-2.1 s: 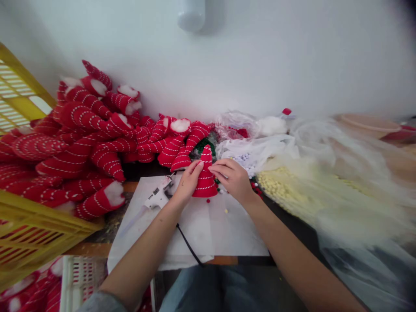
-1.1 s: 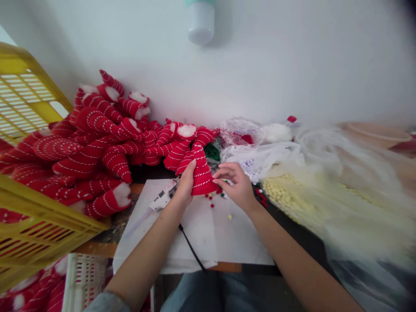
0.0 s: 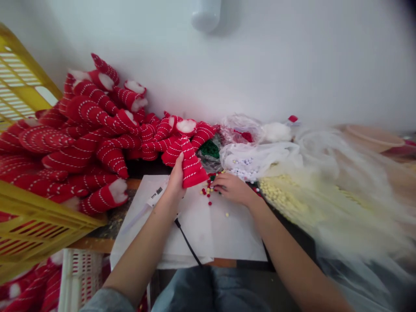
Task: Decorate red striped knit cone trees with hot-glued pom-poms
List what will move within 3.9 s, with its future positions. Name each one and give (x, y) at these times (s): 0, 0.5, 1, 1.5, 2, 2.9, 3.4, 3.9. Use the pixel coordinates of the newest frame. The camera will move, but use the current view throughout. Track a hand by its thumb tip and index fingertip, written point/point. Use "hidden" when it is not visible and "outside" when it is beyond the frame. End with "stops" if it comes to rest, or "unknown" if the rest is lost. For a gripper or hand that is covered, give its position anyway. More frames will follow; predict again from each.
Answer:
red striped knit cone tree: (192, 166) (194, 168) (200, 175) (202, 176) (205, 178) (206, 176) (207, 177) (196, 170)
yellow pom-pom: hidden hidden (217, 170) (213, 172) (211, 176) (210, 178) (200, 172) (193, 167)
left hand: (184, 153)/(194, 156) (186, 154)/(196, 155) (196, 159)/(203, 161) (198, 161)/(203, 163) (201, 161)/(206, 163) (203, 164)/(204, 164) (204, 165)/(205, 164) (186, 156)/(191, 156)
right hand: (216, 186)/(210, 186) (208, 194)/(204, 193) (217, 170)/(215, 168) (214, 174)/(214, 173) (214, 174)/(211, 175) (211, 176)/(213, 178) (211, 176)/(210, 177) (220, 183)/(225, 186)

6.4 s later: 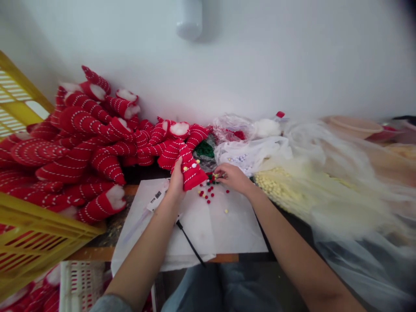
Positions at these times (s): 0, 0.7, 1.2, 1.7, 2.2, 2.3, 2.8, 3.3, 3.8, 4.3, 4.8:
red striped knit cone tree: (191, 171) (203, 178) (210, 182) (208, 181) (204, 179) (204, 179) (206, 180) (206, 179) (206, 179) (198, 173) (203, 177)
yellow pom-pom: (185, 168) (200, 179) (207, 184) (206, 183) (200, 179) (200, 179) (202, 181) (201, 179) (201, 179) (193, 172) (200, 178)
white pom-pom: (194, 166) (209, 179) (216, 184) (215, 183) (209, 178) (210, 179) (211, 181) (211, 180) (211, 179) (202, 171) (209, 178)
green pom-pom: (214, 177) (219, 161) (218, 161) (215, 160) (207, 153) (207, 154) (209, 155) (208, 154) (209, 154) (195, 148) hidden
green pom-pom: hidden hidden hidden hidden (213, 169) (213, 169) (212, 171) (212, 171) (211, 170) (202, 163) hidden
left hand: (183, 157)/(191, 157) (200, 163)/(203, 163) (210, 168)/(211, 167) (208, 168)/(209, 165) (201, 163)/(204, 163) (202, 164)/(205, 164) (204, 164)/(207, 165) (201, 163)/(206, 164) (200, 163)/(206, 163) (191, 159)/(198, 161) (198, 162)/(199, 162)
right hand: (218, 182)/(214, 177) (219, 161)/(222, 157) (220, 161)/(222, 159) (222, 160)/(230, 155) (212, 168)/(221, 161) (212, 168)/(221, 161) (212, 169)/(221, 164) (216, 165)/(219, 168) (219, 161)/(217, 166) (214, 180)/(213, 180) (216, 166)/(220, 161)

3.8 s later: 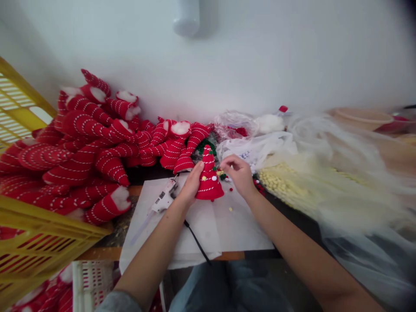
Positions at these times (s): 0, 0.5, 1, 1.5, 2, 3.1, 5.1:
red striped knit cone tree: (209, 178) (200, 173) (205, 177) (210, 180) (210, 181) (201, 177) hidden
yellow pom-pom: (204, 179) (195, 172) (203, 177) (208, 181) (208, 182) (193, 177) hidden
white pom-pom: (214, 178) (204, 170) (212, 177) (217, 182) (217, 182) (203, 177) hidden
green pom-pom: (211, 153) (197, 147) hidden hidden hidden (198, 149) hidden
green pom-pom: (214, 169) (204, 162) hidden hidden hidden (204, 167) hidden
yellow pom-pom: hidden hidden (220, 164) (217, 167) (216, 166) (198, 159) hidden
left hand: (203, 163)/(208, 162) (193, 159)/(200, 161) (200, 161)/(201, 161) (209, 166)/(210, 166) (208, 166)/(211, 166) (195, 160)/(203, 162) unknown
right hand: (221, 160)/(220, 165) (217, 179)/(216, 179) (218, 164)/(222, 160) (217, 165)/(222, 161) (219, 164)/(223, 162) (229, 159)/(222, 162) (215, 174)/(212, 176)

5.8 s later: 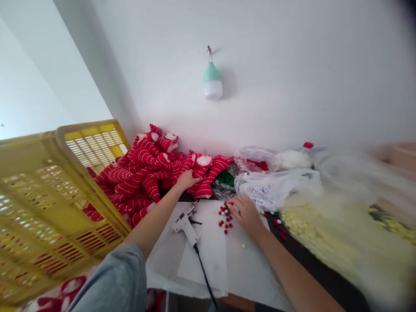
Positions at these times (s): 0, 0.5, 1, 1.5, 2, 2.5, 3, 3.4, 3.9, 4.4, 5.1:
red striped knit cone tree: (194, 179) (180, 181) (165, 190) (193, 187) (204, 197) (204, 197) (204, 197) (207, 200) stops
white hot glue gun: (185, 224) (185, 224) (183, 224) (250, 197) (232, 223) (229, 226) (230, 225) (230, 220) (231, 221) stops
left hand: (202, 179)/(196, 175) (179, 169)/(178, 171) (158, 177)/(165, 179) (180, 173)/(195, 175) (196, 184)/(208, 183) (195, 184)/(207, 184) (196, 185)/(207, 187) (202, 186)/(211, 187) (202, 186)/(211, 187) (206, 189)/(208, 187) (205, 188)/(209, 189)
right hand: (229, 204)/(227, 206) (222, 208)/(221, 211) (185, 237)/(192, 222) (240, 205)/(236, 204) (229, 230)/(226, 233) (225, 235)/(225, 240) (227, 236)/(224, 235) (228, 228)/(225, 232) (227, 230)/(228, 238) stops

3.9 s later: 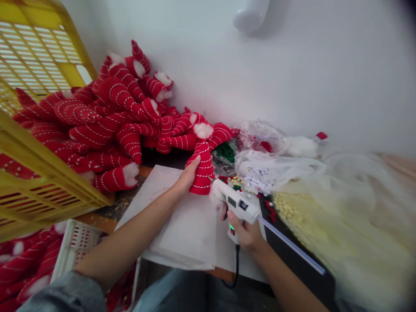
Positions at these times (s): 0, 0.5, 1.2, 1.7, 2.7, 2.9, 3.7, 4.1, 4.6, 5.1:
white hot glue gun: (235, 203) (232, 204) (230, 203) (243, 199) (242, 201) (244, 200) (242, 201) (242, 200) (240, 201) (248, 201)
left hand: (200, 154)/(209, 158) (203, 159)/(204, 156) (202, 157)/(206, 159) (197, 156)/(210, 156) (201, 158)/(213, 157) (205, 159)/(216, 159) (205, 158)/(214, 159) (208, 161)/(212, 160) stops
right hand: (227, 210)/(223, 217) (225, 211)/(220, 214) (223, 211)/(220, 214) (235, 205)/(224, 212) (234, 210)/(223, 214) (235, 207)/(224, 213) (234, 207)/(225, 216) (234, 208)/(224, 215) (233, 207)/(226, 218) (240, 207)/(227, 213)

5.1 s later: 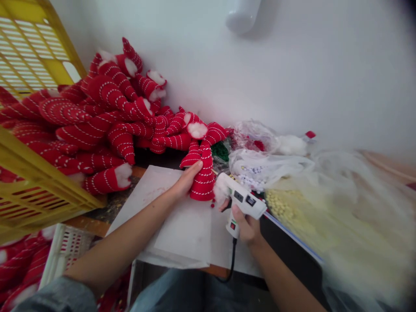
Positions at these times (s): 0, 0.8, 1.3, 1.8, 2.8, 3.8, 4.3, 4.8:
red striped knit cone tree: (203, 176) (204, 178) (208, 186) (206, 182) (165, 151) (203, 183) (210, 191) (198, 177)
white hot glue gun: (240, 198) (245, 199) (248, 199) (245, 197) (161, 191) (156, 181) stops
left hand: (204, 161)/(210, 161) (204, 162)/(211, 163) (211, 169)/(217, 170) (206, 163)/(213, 167) (147, 129)/(166, 128) (207, 165)/(210, 170) (217, 174)/(218, 176) (199, 158)/(207, 161)

